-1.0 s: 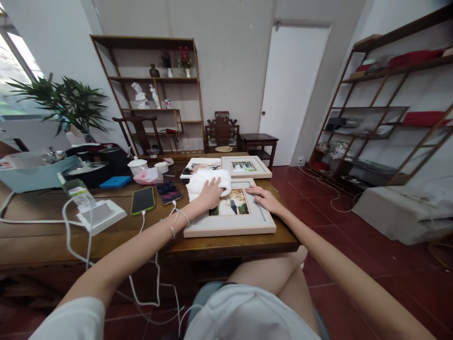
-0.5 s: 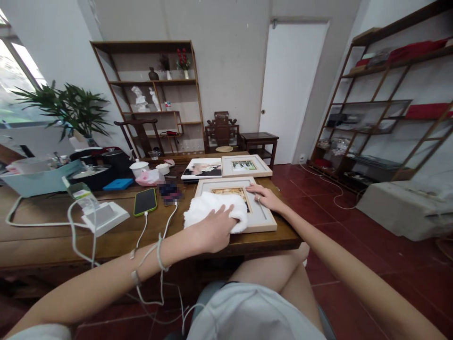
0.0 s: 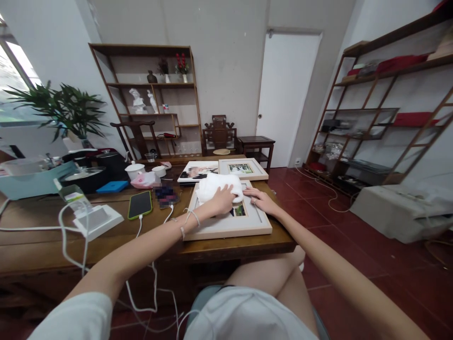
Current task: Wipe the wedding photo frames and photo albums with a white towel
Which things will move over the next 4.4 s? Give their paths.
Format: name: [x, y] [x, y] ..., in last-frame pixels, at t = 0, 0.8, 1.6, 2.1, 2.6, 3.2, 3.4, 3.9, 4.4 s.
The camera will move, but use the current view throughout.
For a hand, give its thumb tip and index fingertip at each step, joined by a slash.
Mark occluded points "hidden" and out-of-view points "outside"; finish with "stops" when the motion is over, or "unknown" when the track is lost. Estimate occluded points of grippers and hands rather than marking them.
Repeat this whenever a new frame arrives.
white towel: [219, 189] [196, 182] [201, 181] [199, 209] [203, 185] [204, 200] [201, 183] [206, 211] [206, 188]
left hand: [230, 201]/[235, 198] [202, 193]/[209, 192] [199, 192]/[203, 189] [206, 222]/[212, 221] [211, 196]/[216, 191] [217, 211]/[220, 214] [212, 196]/[215, 194] [219, 228]/[221, 230] [219, 200]/[222, 196]

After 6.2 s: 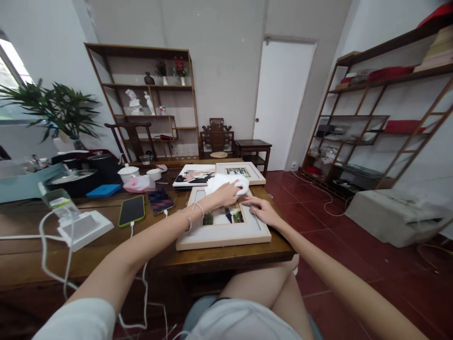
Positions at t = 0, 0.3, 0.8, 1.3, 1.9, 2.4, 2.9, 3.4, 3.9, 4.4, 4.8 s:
white towel: [226, 185] [222, 189] [192, 220] [190, 199] [225, 210] [223, 220] [179, 214] [194, 190] [197, 196] [191, 222] [193, 194]
left hand: [239, 195]/[241, 194] [233, 201]/[233, 201] [209, 238]/[209, 237] [210, 207]/[208, 206] [238, 225]/[246, 219] [234, 240]/[240, 238] [183, 221]/[191, 227] [198, 204]/[204, 203] [201, 209]/[209, 205] [201, 237]/[205, 236] [204, 206]/[207, 200]

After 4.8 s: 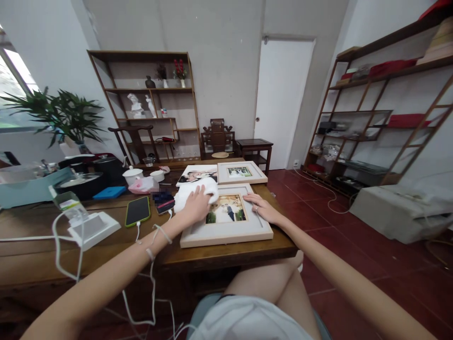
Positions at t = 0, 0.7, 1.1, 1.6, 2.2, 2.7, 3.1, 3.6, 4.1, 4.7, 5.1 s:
white towel: [196, 194] [199, 190] [200, 188] [199, 223] [200, 190] [201, 189] [198, 222] [201, 189] [209, 214] [214, 215] [220, 205]

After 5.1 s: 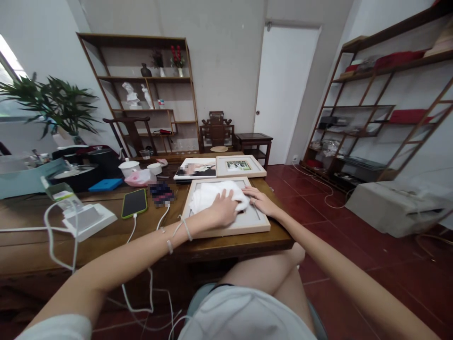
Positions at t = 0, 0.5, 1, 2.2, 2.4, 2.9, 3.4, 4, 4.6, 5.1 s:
white towel: [218, 198] [225, 179] hidden [230, 211] [223, 216] [183, 204] [195, 183] [185, 218] [190, 187] [186, 217]
left hand: [236, 211]/[237, 205] [229, 190]/[236, 187] unknown

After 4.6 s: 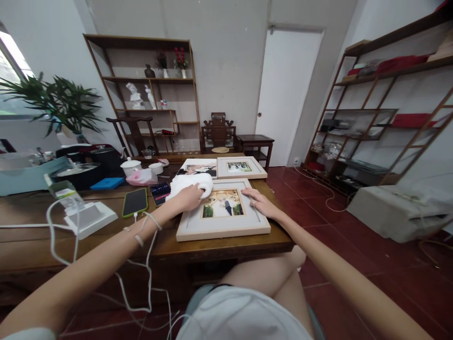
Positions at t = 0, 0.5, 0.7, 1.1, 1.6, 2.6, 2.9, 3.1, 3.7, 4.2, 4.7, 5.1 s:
white towel: [190, 187] [186, 217] [188, 196] [192, 198] [196, 191] [201, 185] [204, 212] [209, 214] [218, 214] [215, 198] [229, 210] [196, 207]
left hand: [202, 195]/[201, 195] [197, 228]/[199, 228] [201, 206]/[202, 204] [206, 212]/[206, 212] [212, 200]/[212, 198] [218, 197]/[217, 192] [225, 229]/[222, 227] [228, 230]/[227, 223] [238, 231]/[235, 227] [233, 212]/[233, 209] [251, 229]/[246, 226] [216, 222]/[210, 222]

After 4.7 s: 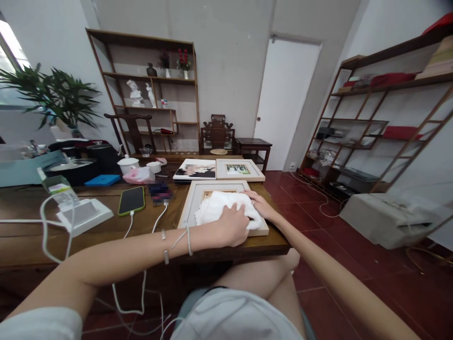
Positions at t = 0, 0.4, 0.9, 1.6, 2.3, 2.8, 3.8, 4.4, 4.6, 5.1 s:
white towel: [227, 211] [195, 207] [228, 181] [190, 191] [191, 202] [192, 199] [196, 191] [198, 187] [201, 206] [205, 187]
left hand: [248, 230]/[244, 227] [214, 222]/[209, 223] [233, 189]/[239, 187] [196, 202]/[200, 202] [209, 210]/[206, 207] [209, 215]/[206, 215] unknown

